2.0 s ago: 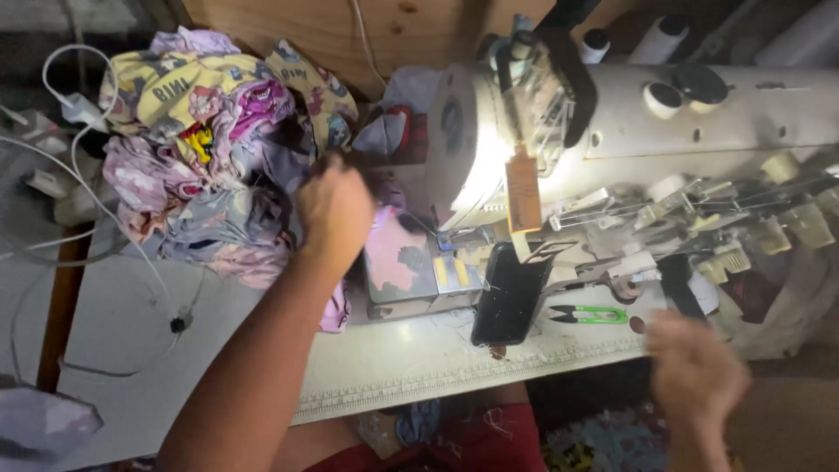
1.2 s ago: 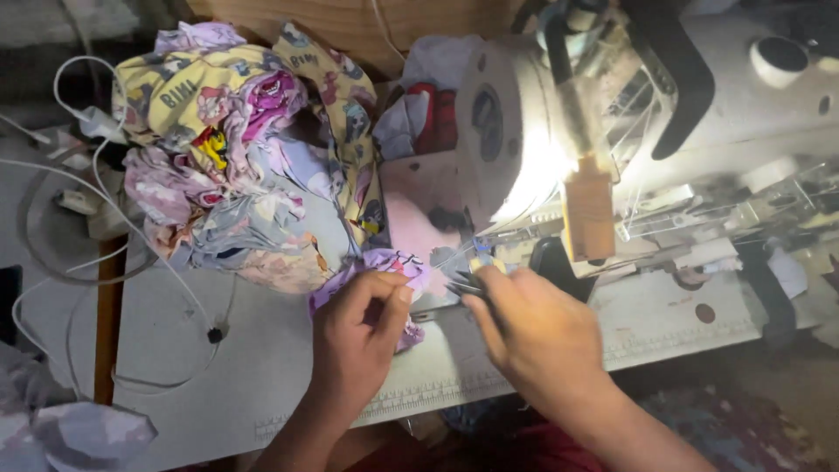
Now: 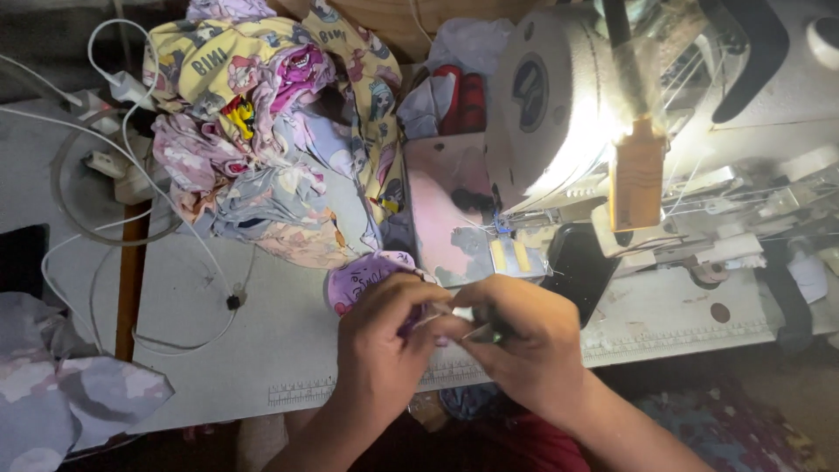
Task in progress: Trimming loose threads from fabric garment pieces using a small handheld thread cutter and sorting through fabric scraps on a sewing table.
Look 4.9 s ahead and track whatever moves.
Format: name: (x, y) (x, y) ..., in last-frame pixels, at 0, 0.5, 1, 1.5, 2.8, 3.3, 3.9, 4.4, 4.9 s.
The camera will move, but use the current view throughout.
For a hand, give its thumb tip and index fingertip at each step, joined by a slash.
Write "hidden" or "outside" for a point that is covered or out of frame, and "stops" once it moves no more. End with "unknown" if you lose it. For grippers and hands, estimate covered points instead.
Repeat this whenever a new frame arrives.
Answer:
green thread snips: (482, 319) (465, 307) (499, 326) (509, 323) hidden (686, 283) stops
lilac printed garment: (376, 288) (375, 290) (387, 302) (393, 304) (381, 316) (562, 380) hidden hidden hidden
blue-grey printed garment: (266, 201) (266, 201) (266, 201) (266, 201) (266, 201) (266, 201) (273, 190) (239, 177) (301, 321)
left hand: (454, 318)/(443, 297) (412, 304)/(414, 311) (406, 302)/(398, 298) (404, 291)/(426, 291) (343, 340)/(376, 352) (568, 449)/(553, 451) (251, 193)/(240, 192) (134, 94)/(135, 101) (244, 270)/(241, 261)
right hand: (435, 332)/(458, 313) (451, 312)/(463, 292) (459, 306)/(466, 319) (467, 310)/(472, 325) (625, 332)/(625, 333) (566, 444)/(586, 409) (617, 407)/(614, 382) (623, 393)/(613, 371) (472, 434)/(463, 412)

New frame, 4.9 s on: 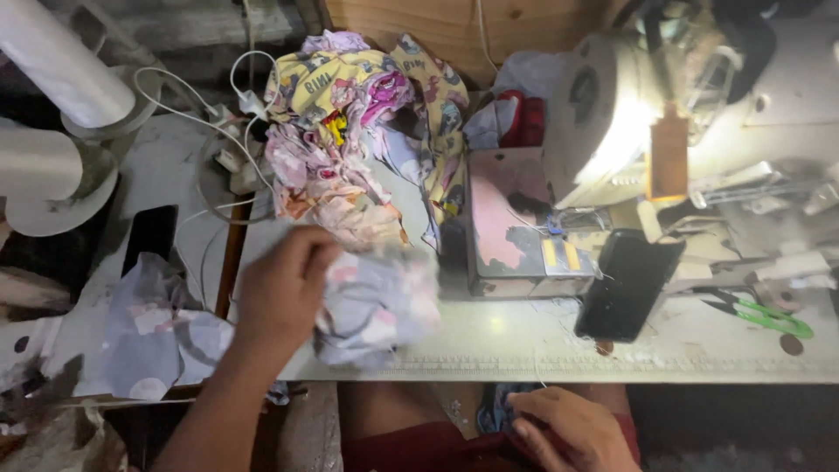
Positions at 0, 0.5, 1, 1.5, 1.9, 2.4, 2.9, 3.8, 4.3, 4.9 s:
green thread snips: (760, 313) (760, 313) (760, 313) (760, 313) (760, 313) (760, 313) (760, 313) (728, 328) hidden hidden
blue-grey printed garment: (370, 304) (364, 211) stops
pink printed garment with magenta lining: (304, 157) (308, 155) (273, 120) (436, 359) (579, 427) (415, 347) (403, 312) (428, 309) (416, 311) (414, 312)
left hand: (334, 250)/(331, 243) (306, 175)/(301, 137) (211, 35)/(211, 55) (414, 224)/(444, 232) (464, 434)/(473, 392) (349, 303)/(360, 283) (561, 400)/(553, 369) (542, 353)/(541, 353) (554, 373)/(551, 371) (556, 381)/(555, 380)
right hand: (518, 423)/(511, 402) (487, 361)/(482, 353) (498, 349)/(488, 342) (427, 335)/(427, 311) (756, 424)/(762, 405) (550, 412)/(539, 404) (547, 400)/(547, 390) (751, 329)/(733, 322) (563, 389)/(570, 385) (626, 372)/(632, 362)

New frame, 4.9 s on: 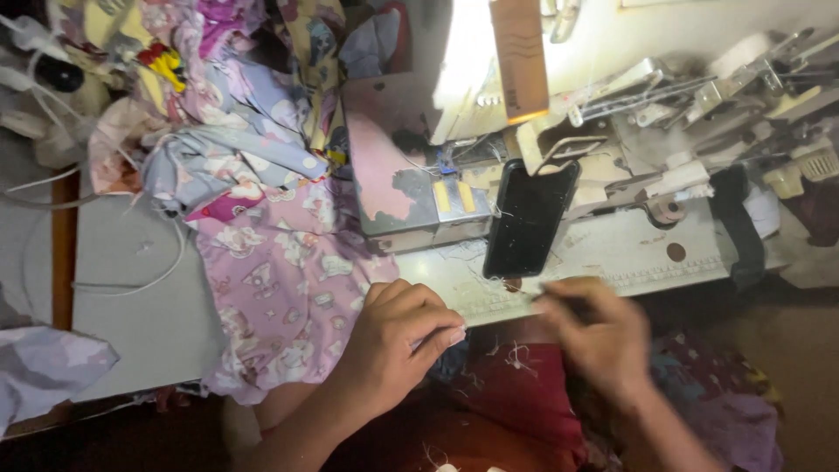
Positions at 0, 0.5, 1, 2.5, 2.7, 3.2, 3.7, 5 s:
pink printed garment with magenta lining: (288, 286) (304, 309) (303, 366) (321, 277) (320, 275) (317, 273) (315, 281) (399, 215)
left hand: (463, 332)/(463, 330) (469, 368)/(450, 346) (130, 319)/(105, 289) (408, 368)/(403, 343) (387, 349)/(393, 332) (399, 357)/(400, 338) (386, 363)/(381, 358) (429, 139)/(416, 147)
right hand: (537, 306)/(542, 295) (485, 374)/(476, 368) (502, 406)/(502, 399) (458, 373)/(447, 357) (450, 385)/(440, 355) (447, 355)/(441, 329) (466, 349)/(456, 337) (468, 218)/(456, 257)

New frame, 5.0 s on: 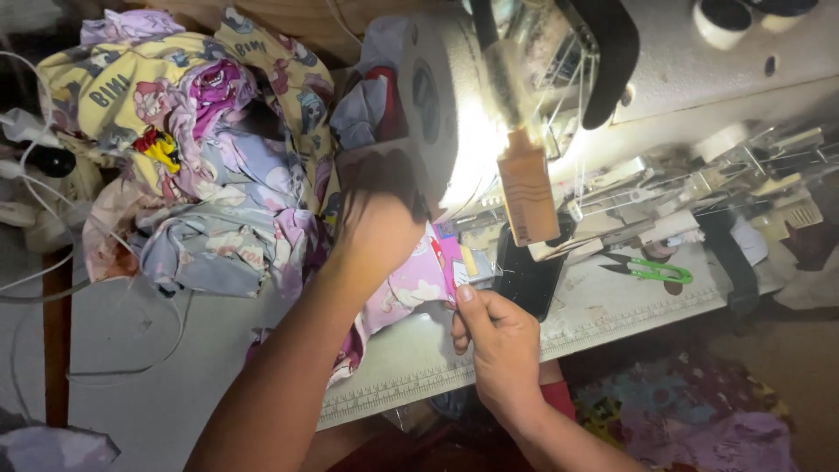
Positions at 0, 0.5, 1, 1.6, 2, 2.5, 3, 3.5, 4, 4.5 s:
pink printed garment with magenta lining: (393, 288) (396, 291) (385, 280) (360, 296) (360, 312) (406, 270) (370, 291) (306, 303) (361, 302) (318, 302)
left hand: (417, 207)/(404, 214) (420, 204)/(404, 197) (388, 210)/(380, 227) (414, 220)/(407, 214) (400, 226)/(395, 232) (428, 287)/(401, 263) (359, 332)/(356, 311) (424, 275)/(414, 284) (413, 244)/(399, 243) (460, 315)/(459, 331)
right hand: (463, 291)/(455, 331) (460, 287)/(449, 326) (461, 267)/(441, 310) (474, 320)/(455, 352) (482, 318)/(464, 286) (449, 302)/(434, 308) (451, 316)/(450, 356) (443, 323)/(442, 335) (440, 319)/(433, 311) (455, 328)/(448, 329)

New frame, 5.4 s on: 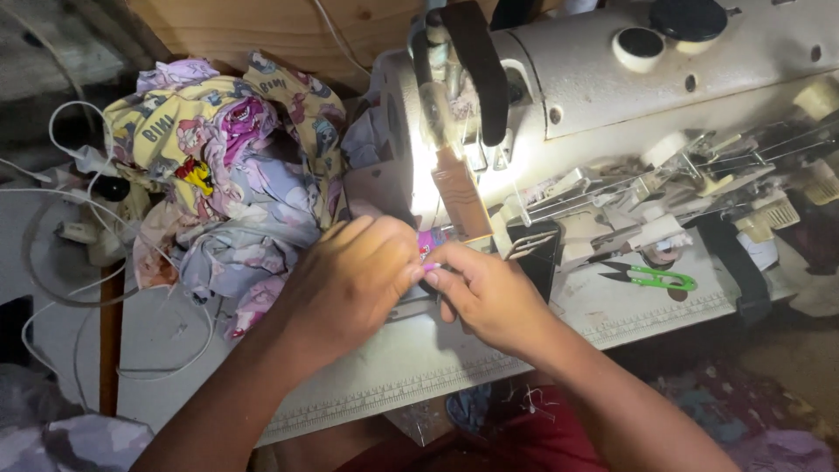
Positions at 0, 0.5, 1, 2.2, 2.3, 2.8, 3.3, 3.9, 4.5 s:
green thread snips: (650, 277) (650, 277) (650, 277) (650, 277) (650, 277) (632, 283) (553, 315) (412, 310) (413, 362)
pink printed garment with magenta lining: (269, 302) (294, 297) (297, 319) (294, 320) (293, 323) (320, 320) (268, 334) (268, 323) (280, 339)
left hand: (420, 263)/(409, 274) (418, 278)/(415, 282) (431, 294)/(425, 314) (426, 234)/(405, 241) (428, 237)/(408, 249) (339, 217)/(328, 206) (367, 283)/(357, 295) (354, 322)/(358, 334) (391, 351)/(395, 343)
right hand: (434, 272)/(421, 278) (445, 338)/(443, 338) (447, 321)/(438, 314) outside outside (625, 295)/(619, 276) (534, 307)/(542, 271) (389, 324)/(399, 276) (383, 374)/(407, 341)

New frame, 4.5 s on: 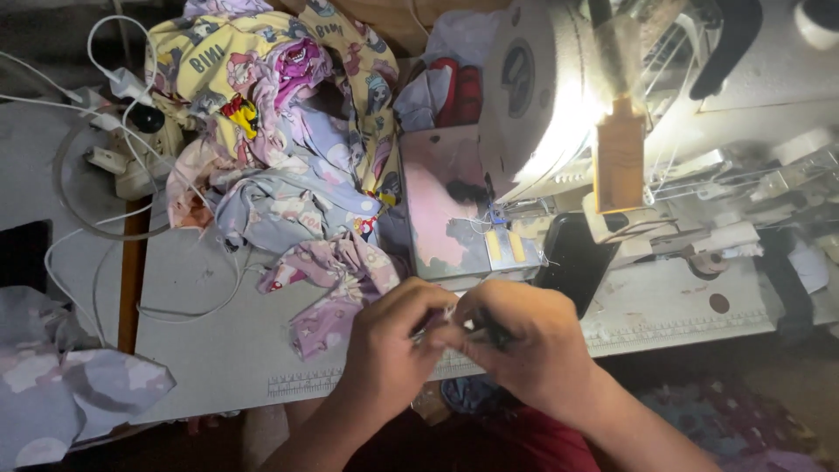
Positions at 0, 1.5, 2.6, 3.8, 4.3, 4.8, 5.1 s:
green thread snips: (482, 328) (658, 290) (668, 309) (496, 403) (578, 352) (665, 299) (665, 299)
pink printed garment with magenta lining: (334, 288) (381, 301) (362, 306) (363, 318) (359, 318) (365, 321) (321, 358)
left hand: (446, 315)/(450, 308) (448, 373)/(476, 370) (306, 264)/(275, 240) (459, 412)/(460, 362) (467, 429)/(463, 358) (447, 391)/(443, 341) (237, 371)/(229, 356)
right hand: (437, 337)/(465, 307) (633, 295)/(637, 286) (471, 342)/(477, 308) (489, 407)/(500, 387) (570, 329)/(571, 351) (523, 361)/(502, 339) (506, 417)/(496, 401)

